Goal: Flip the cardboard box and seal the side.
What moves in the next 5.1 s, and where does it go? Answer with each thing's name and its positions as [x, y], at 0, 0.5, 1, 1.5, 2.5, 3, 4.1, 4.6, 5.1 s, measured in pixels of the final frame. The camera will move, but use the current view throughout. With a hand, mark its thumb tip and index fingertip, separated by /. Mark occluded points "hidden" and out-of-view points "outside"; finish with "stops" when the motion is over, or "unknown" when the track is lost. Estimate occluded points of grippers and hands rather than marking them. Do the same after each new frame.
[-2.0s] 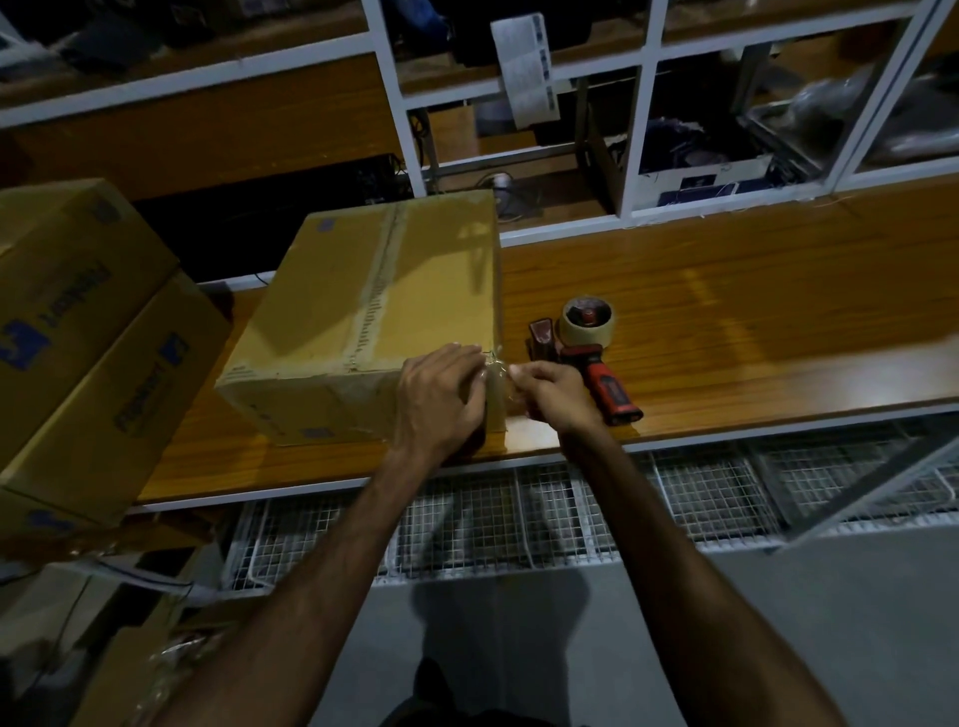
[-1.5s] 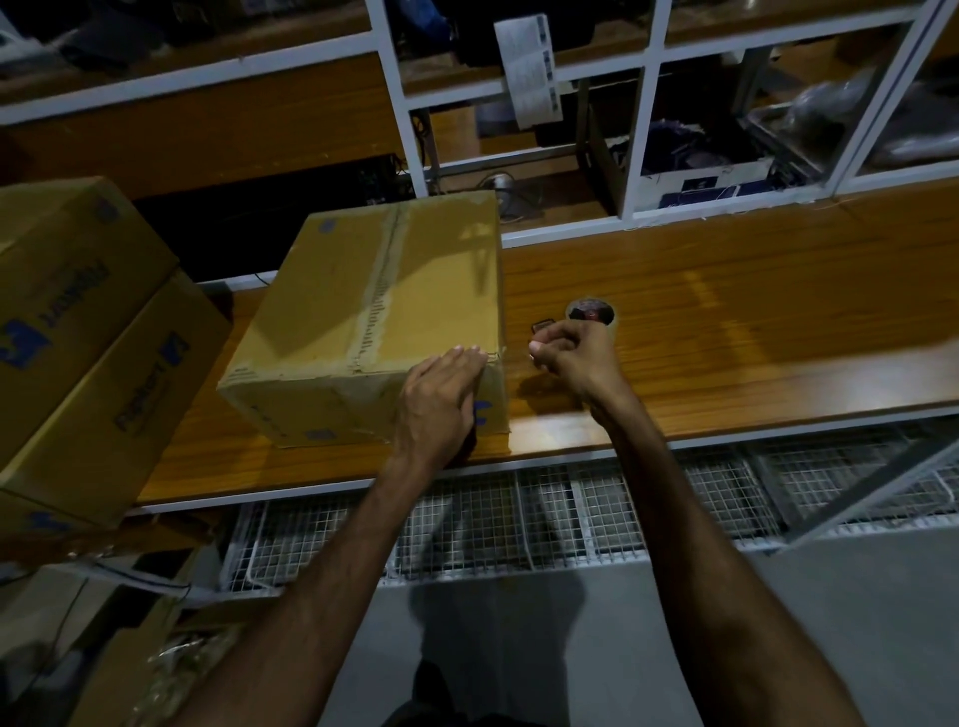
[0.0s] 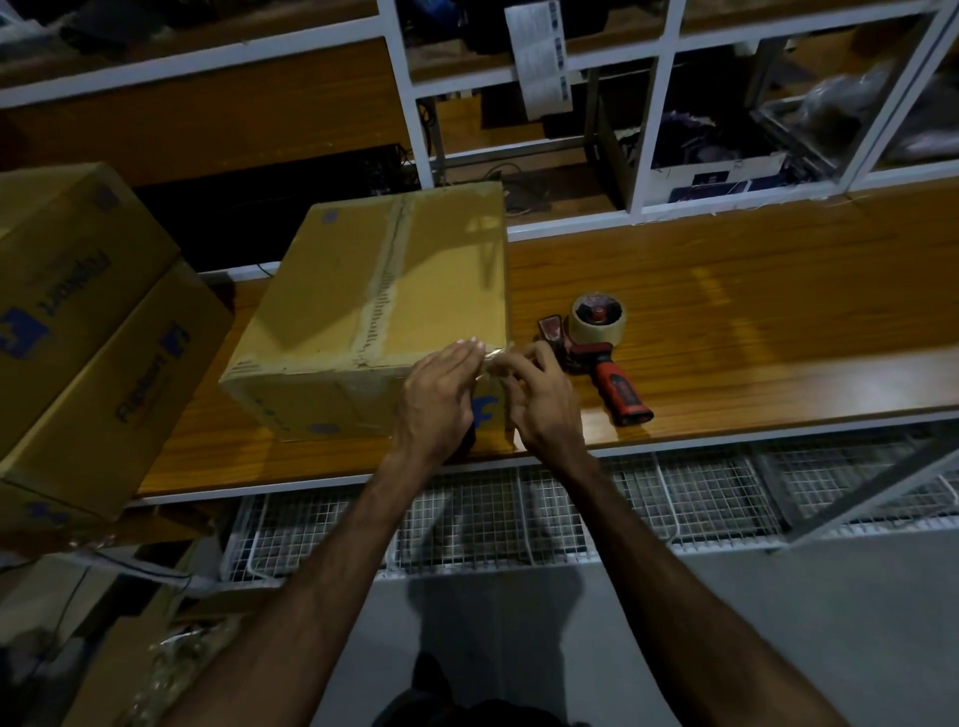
left hand: [465, 383]/[476, 344] [448, 390]/[466, 343] [306, 393]/[308, 358] [243, 384]/[241, 351] [241, 387]/[223, 345] [239, 385]/[242, 379] [270, 365]/[272, 356] [268, 366]/[271, 355] [256, 373]/[267, 355]
right hand: [509, 374]/[494, 361] [511, 426]/[504, 411] [520, 398]/[527, 365] [490, 420]/[486, 408] [300, 347]/[308, 351] [308, 349]/[319, 351] [364, 364]/[393, 358] [485, 356]/[499, 351] [508, 362]/[519, 335]

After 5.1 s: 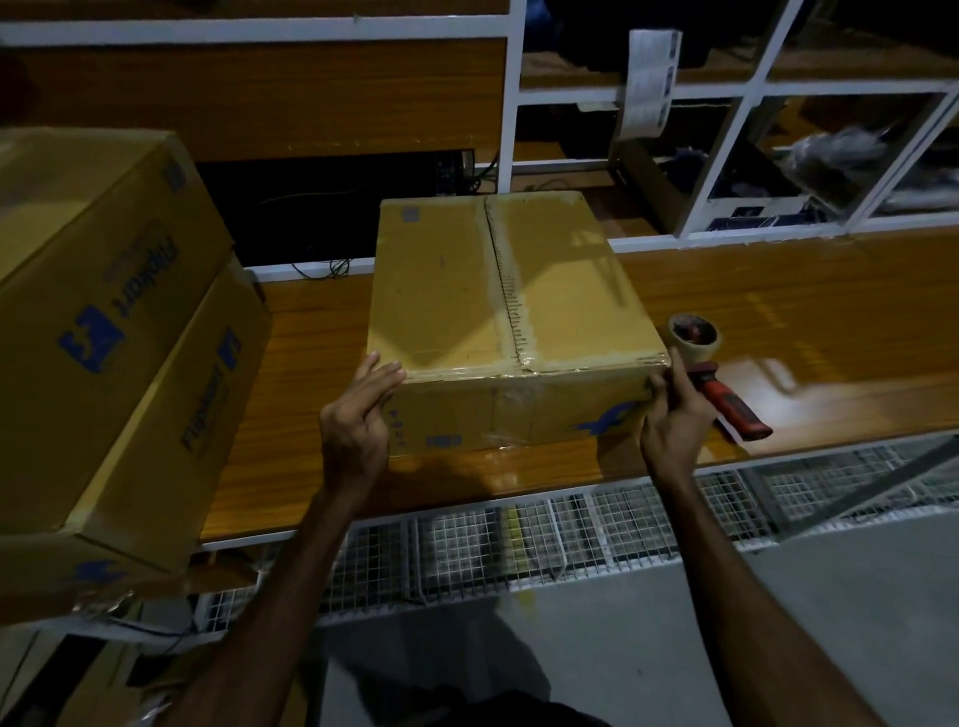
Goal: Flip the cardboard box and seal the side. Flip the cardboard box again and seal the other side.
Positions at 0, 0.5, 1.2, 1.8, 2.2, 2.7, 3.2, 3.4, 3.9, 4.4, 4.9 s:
small taped cardboard box: [506, 319] [510, 320] [505, 326] [437, 357] [437, 363] [420, 373] [448, 368] [460, 354] [496, 338] [528, 346] [528, 346]
left hand: [379, 391]/[396, 371] [380, 399]/[392, 368] [563, 434]/[495, 391] [454, 479]/[435, 451] [266, 449]/[278, 418] [460, 438]/[418, 401] [423, 482]/[407, 447] [333, 443]/[347, 424] [354, 408]/[368, 389] [599, 395]/[597, 369] [648, 402]/[654, 368]
right hand: [658, 382]/[666, 354] [655, 409]/[642, 406] [580, 395]/[570, 374] [560, 315]/[564, 304] [604, 340]/[603, 332] [529, 448]/[530, 455] [564, 363]/[567, 362] [590, 357]/[589, 348] [626, 375]/[619, 357] [706, 402]/[702, 374] [698, 384]/[691, 364]

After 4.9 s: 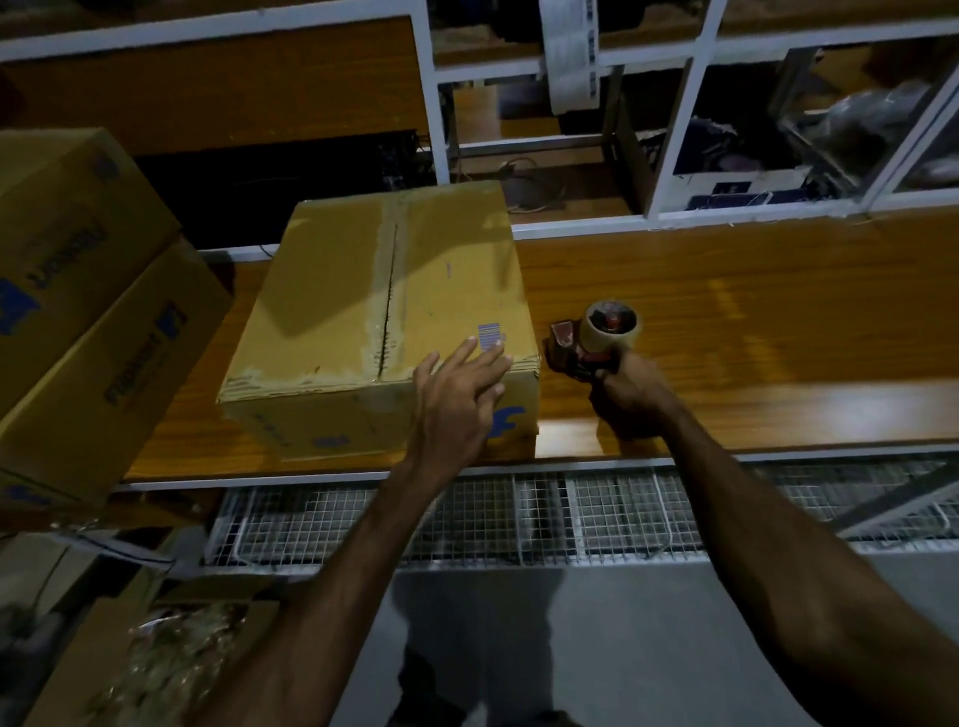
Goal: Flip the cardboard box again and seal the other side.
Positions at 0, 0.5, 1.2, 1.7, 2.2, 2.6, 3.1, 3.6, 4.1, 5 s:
red tape dispenser with tape roll: [604, 351] [654, 326] [582, 272] [455, 270] [340, 307] [331, 309] [322, 317] [324, 336] [340, 331] [323, 334]
left hand: [497, 387]/[506, 353] [542, 369]/[542, 357] [465, 322]/[488, 342] [314, 340]/[354, 365] [257, 397]/[261, 399] [203, 407]/[207, 418] [230, 405]/[231, 418] [256, 418]/[255, 433] [275, 442]/[266, 449] [249, 421]/[249, 398]
right hand: [602, 374]/[604, 353] [647, 376]/[656, 348] [566, 346]/[567, 316] [447, 352]/[434, 322] [343, 372]/[337, 355] [344, 370]/[328, 344] [345, 370]/[323, 344] [329, 384]/[332, 357] [354, 381]/[338, 355] [337, 380]/[332, 354]

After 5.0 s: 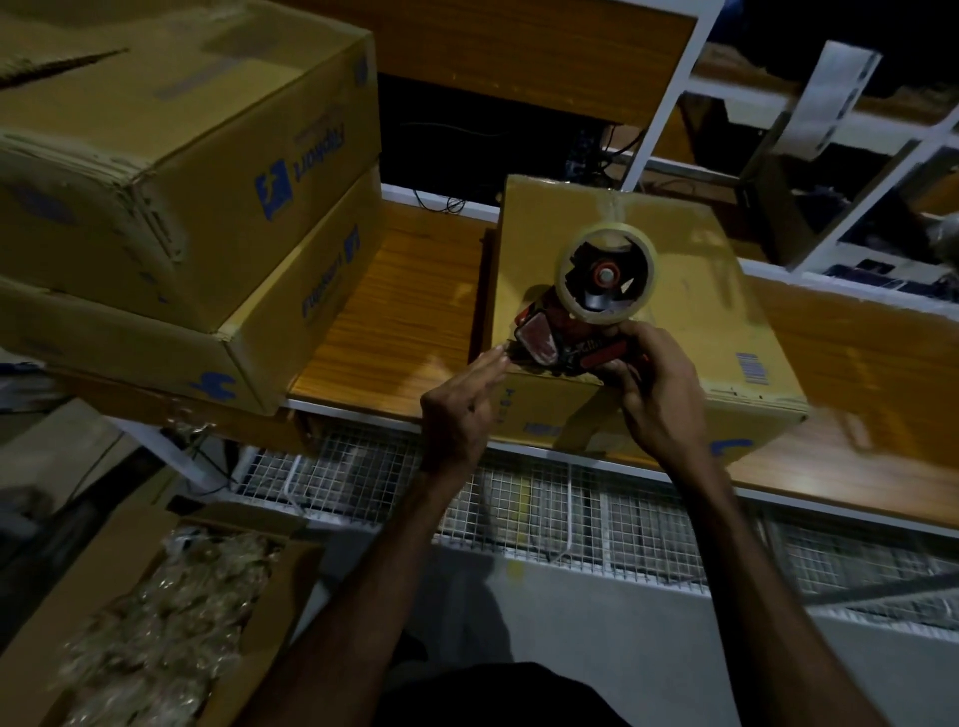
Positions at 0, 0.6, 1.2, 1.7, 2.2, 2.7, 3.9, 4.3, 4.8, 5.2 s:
red tape dispenser with tape roll: [590, 309] [734, 332] [835, 353] [830, 355] [874, 368] [915, 390] [857, 387] [860, 420] [832, 420] [816, 411]
left hand: [487, 374]/[500, 351] [486, 376]/[494, 358] [513, 385]/[518, 358] [722, 413]/[735, 391] [734, 407]/[736, 391] [735, 410]/[735, 388] [737, 411]/[730, 388] [722, 409]/[717, 388] [722, 423]/[733, 393] [776, 427]/[784, 404]
right hand: [613, 359]/[612, 332] [750, 379]/[751, 353] [842, 407]/[846, 386] [841, 412]/[850, 386] [884, 428]/[893, 401] [935, 451]/[938, 421] [911, 427]/[896, 384] [912, 465]/[897, 418] [842, 448]/[836, 421] [819, 441]/[827, 409]

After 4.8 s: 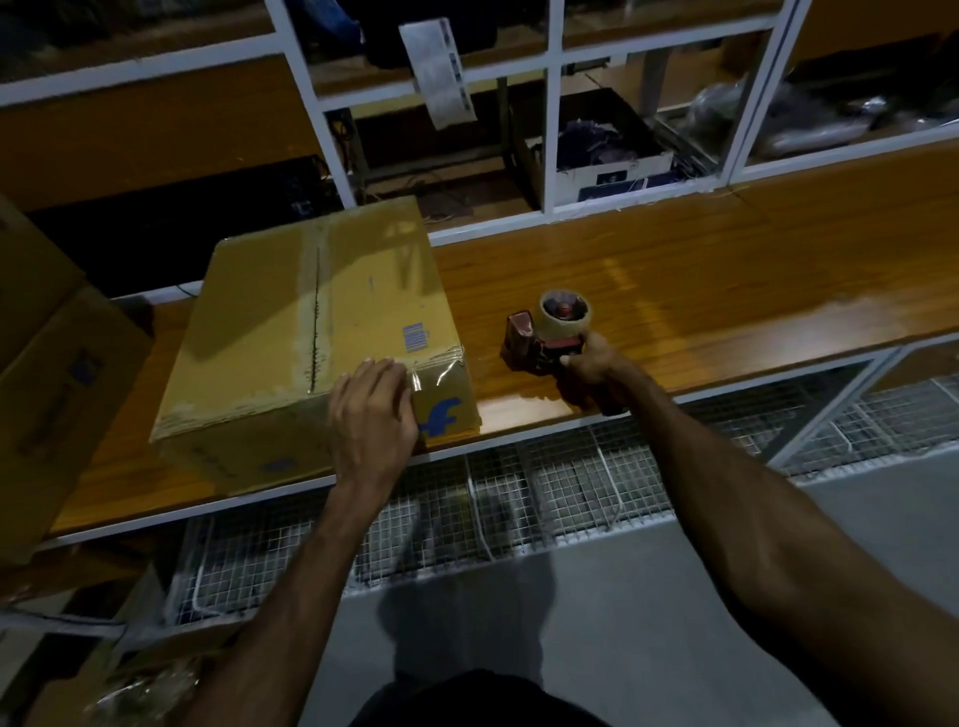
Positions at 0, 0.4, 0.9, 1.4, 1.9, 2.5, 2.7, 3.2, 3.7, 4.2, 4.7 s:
left hand: [402, 397]/[396, 366] [442, 380]/[442, 357] [433, 383]/[440, 355] [424, 390]/[439, 352] [423, 393]/[438, 352] [420, 393]/[437, 353] [420, 393]/[439, 353] [434, 398]/[436, 353] [444, 406]/[453, 363] [417, 463]/[450, 438] [123, 465]/[137, 432]
right hand: [567, 362]/[565, 339] [550, 364]/[556, 332] [485, 357]/[475, 375] [465, 369]/[471, 385] [461, 395]/[475, 402] [457, 388]/[460, 388] [456, 394]/[446, 383] [485, 393]/[476, 385] [495, 365]/[458, 343] [465, 356]/[445, 350] [286, 392]/[255, 389]

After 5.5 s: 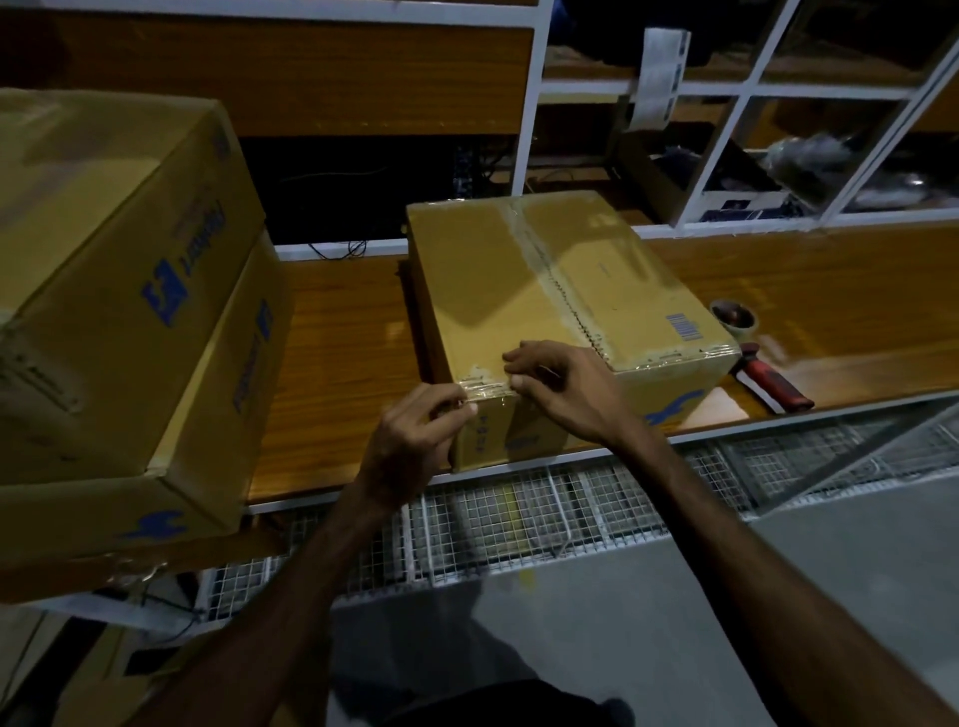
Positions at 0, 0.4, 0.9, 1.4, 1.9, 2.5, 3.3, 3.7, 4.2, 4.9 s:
small taped cardboard box: [556, 324] [550, 317] [550, 317] [550, 317] [550, 317] [550, 317] [550, 317] [550, 317] [550, 317] [565, 307]
left hand: [454, 416]/[464, 401] [455, 411]/[463, 407] [469, 400]/[471, 394] [459, 403]/[465, 403] [457, 412]/[469, 396] [549, 400]/[520, 371] [538, 231]/[514, 212] [516, 200]/[489, 199] [489, 257]/[448, 234] [466, 368]/[435, 363]
right hand: [514, 374]/[509, 364] [509, 400]/[510, 364] [536, 394]/[537, 387] [692, 364]/[692, 357] [734, 359]/[728, 343] [740, 341]/[726, 356] [580, 321]/[578, 324] [572, 320]/[573, 322] [578, 312]/[574, 317] [686, 323]/[707, 313]

